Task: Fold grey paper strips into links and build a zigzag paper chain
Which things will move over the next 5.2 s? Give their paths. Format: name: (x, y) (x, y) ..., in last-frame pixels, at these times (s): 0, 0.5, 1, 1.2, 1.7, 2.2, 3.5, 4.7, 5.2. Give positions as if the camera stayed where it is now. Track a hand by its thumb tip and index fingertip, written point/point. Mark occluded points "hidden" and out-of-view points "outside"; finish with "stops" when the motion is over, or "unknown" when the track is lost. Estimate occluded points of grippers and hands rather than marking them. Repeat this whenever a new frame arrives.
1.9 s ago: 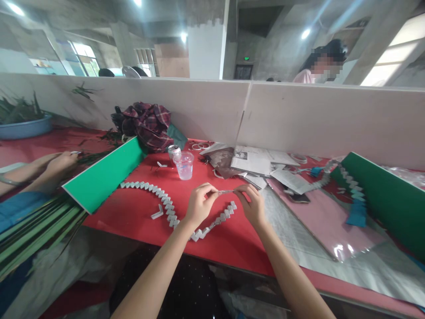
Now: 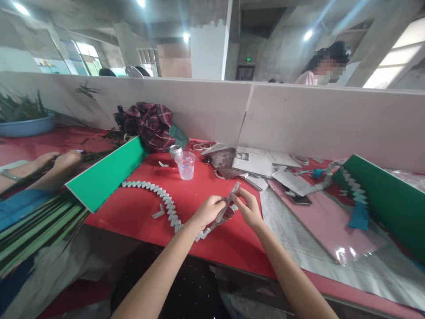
grey folded paper strip: (228, 201) (229, 201) (228, 197) (228, 196) (227, 200) (226, 191) stops
left hand: (230, 199)/(234, 208) (231, 200)/(235, 209) (230, 198)/(232, 208) (229, 198)/(232, 206) (228, 194)/(231, 200) (229, 194)/(233, 188) (225, 194)/(226, 190) (224, 192)/(223, 191) (224, 191)/(221, 191)
right hand: (233, 195)/(232, 201) (233, 195)/(232, 201) (232, 197)/(230, 201) (232, 198)/(230, 200) (231, 202)/(225, 199) (234, 199)/(228, 196) (239, 191)/(239, 190) (238, 193)/(237, 194) (236, 193)/(238, 195)

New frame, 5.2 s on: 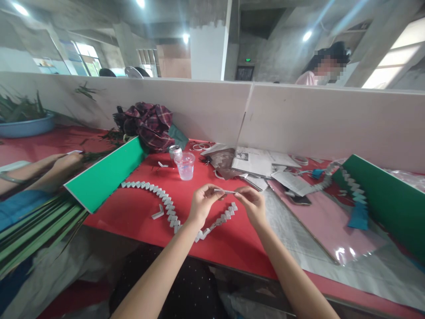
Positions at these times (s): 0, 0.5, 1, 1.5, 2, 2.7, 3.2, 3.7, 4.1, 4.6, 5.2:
grey folded paper strip: (228, 191) (222, 191) (235, 188) (227, 203) (227, 202) (227, 210) (227, 209) (227, 208) (225, 211) (226, 214) (222, 206)
left hand: (223, 191)/(221, 191) (225, 195)/(226, 186) (223, 201)/(221, 189) (228, 203)/(229, 206) (228, 202)/(230, 205) (231, 205)/(230, 207) (231, 203)/(232, 206) (231, 204)/(232, 206) (231, 202)/(232, 208) (228, 207)/(228, 213) (224, 198)/(223, 205)
right hand: (236, 194)/(237, 195) (226, 199)/(228, 197) (233, 192)/(231, 192) (229, 196)/(229, 196) (231, 194)/(231, 193) (231, 199)/(227, 198) (231, 195)/(226, 192) (231, 195)/(227, 190) (230, 197)/(226, 191) (230, 198)/(228, 203) (230, 194)/(226, 192)

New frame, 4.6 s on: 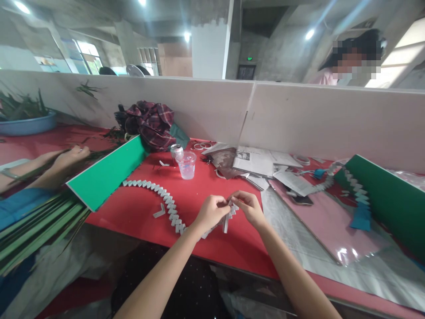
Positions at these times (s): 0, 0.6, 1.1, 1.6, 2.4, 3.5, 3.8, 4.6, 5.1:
grey folded paper strip: (228, 214) (224, 205) (221, 196) (222, 194) (220, 193) (226, 194) (226, 194) (228, 193) (229, 195)
left hand: (230, 206)/(230, 213) (226, 198)/(225, 204) (221, 189)/(221, 194) (222, 191)/(224, 193) (222, 190)/(224, 194) (227, 193)/(226, 194) (227, 195)/(225, 195) (227, 194)/(224, 189) (226, 195)/(225, 189)
right hand: (232, 198)/(230, 202) (232, 194)/(227, 191) (227, 203)/(223, 204) (227, 203)/(222, 203) (227, 200)/(224, 203) (232, 195)/(234, 196) (232, 195)/(236, 193) (233, 194)/(238, 192) (234, 195)/(240, 197)

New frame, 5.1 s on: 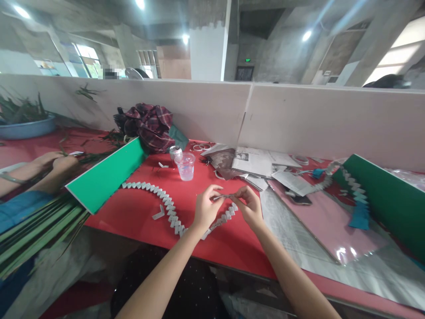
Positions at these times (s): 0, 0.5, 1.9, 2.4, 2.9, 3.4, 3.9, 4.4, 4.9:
left hand: (225, 196)/(223, 190) (229, 201)/(235, 196) (224, 196)/(230, 191) (224, 197)/(229, 192) (227, 195)/(227, 194) (224, 195)/(228, 191) (226, 196)/(230, 190) (222, 195)/(229, 190) (224, 194)/(229, 194)
right hand: (232, 196)/(238, 198) (229, 198)/(229, 198) (229, 197)/(229, 197) (229, 197)/(228, 197) (230, 195)/(230, 196) (230, 196)/(228, 196) (231, 195)/(232, 197) (230, 198)/(230, 197) (228, 196)/(226, 197)

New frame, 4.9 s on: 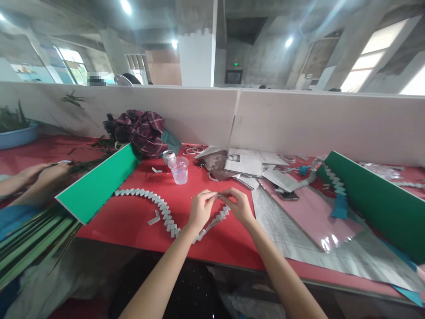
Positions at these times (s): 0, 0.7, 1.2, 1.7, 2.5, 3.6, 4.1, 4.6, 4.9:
grey folded paper strip: (219, 195) (203, 191) (242, 200) (231, 199) (231, 198) (225, 197) stops
grey zigzag paper chain: (167, 218) (167, 218) (168, 224) (173, 227) (178, 224) (172, 224) stops
left hand: (216, 195)/(221, 195) (202, 187)/(206, 189) (220, 208)/(221, 203) (224, 210)/(229, 207) (222, 201)/(227, 191) (213, 198)/(215, 192) (215, 200)/(218, 191) stops
right hand: (220, 197)/(219, 197) (206, 190)/(199, 196) (241, 202)/(240, 205) (230, 201)/(229, 203) (231, 203)/(230, 204) (225, 202)/(225, 201) (223, 204)/(223, 204) (224, 205)/(223, 207) (225, 206)/(224, 209)

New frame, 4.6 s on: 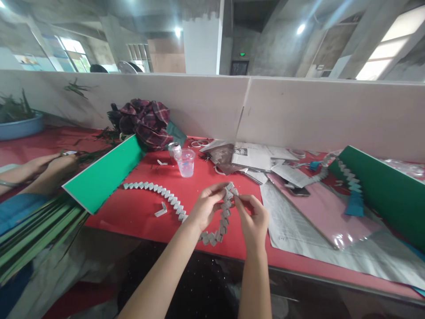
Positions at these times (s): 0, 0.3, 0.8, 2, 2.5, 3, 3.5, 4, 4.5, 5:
grey folded paper strip: (234, 191) (236, 193) (237, 194) (237, 194) (238, 193) (237, 194) (240, 195) (241, 197) (240, 195) (232, 200)
left hand: (228, 190)/(231, 184) (228, 192)/(231, 184) (233, 196)/(234, 185) (232, 198)/(238, 187) (235, 197)/(241, 187) (237, 197)/(237, 193) (238, 199)/(239, 194) (234, 201)/(225, 184) (238, 200)/(236, 199) (230, 197)/(230, 194)
right hand: (237, 199)/(236, 201) (238, 199)/(237, 203) (240, 200)/(238, 205) (240, 200)/(238, 201) (241, 199)/(240, 198) (243, 198)/(239, 197) (242, 197)/(241, 196) (243, 200)/(242, 197) (241, 197)/(241, 195) (231, 208)/(236, 189)

